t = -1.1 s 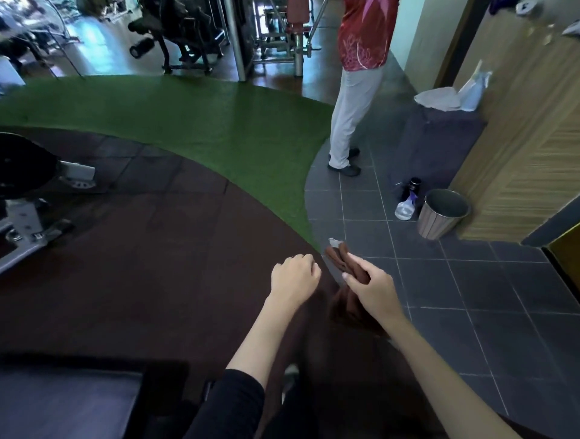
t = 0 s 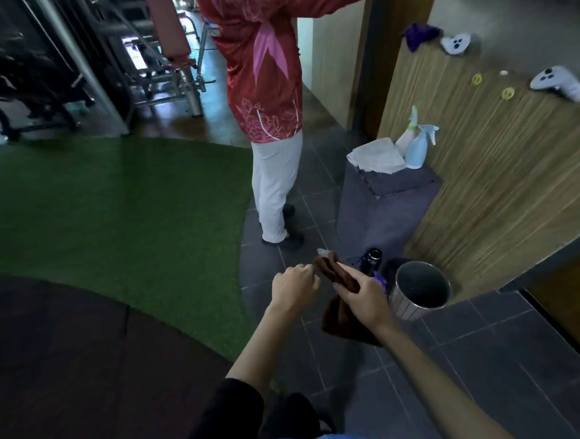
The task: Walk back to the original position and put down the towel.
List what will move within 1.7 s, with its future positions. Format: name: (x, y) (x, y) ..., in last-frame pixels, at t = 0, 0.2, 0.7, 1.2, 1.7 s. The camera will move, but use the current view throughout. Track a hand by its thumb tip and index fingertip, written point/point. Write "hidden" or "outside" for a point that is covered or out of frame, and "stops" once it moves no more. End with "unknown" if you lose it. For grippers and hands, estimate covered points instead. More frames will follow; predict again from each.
brown towel: (343, 300) (342, 254) (353, 186) (381, 165) (385, 168)
left hand: (312, 271)/(307, 278) (316, 225)/(311, 233) (338, 161)/(334, 167) (375, 148)/(373, 151) (384, 155)/(391, 152)
right hand: (334, 287)/(334, 264) (336, 242)/(336, 223) (353, 175)/(360, 166) (386, 158)/(396, 149) (391, 164)/(404, 157)

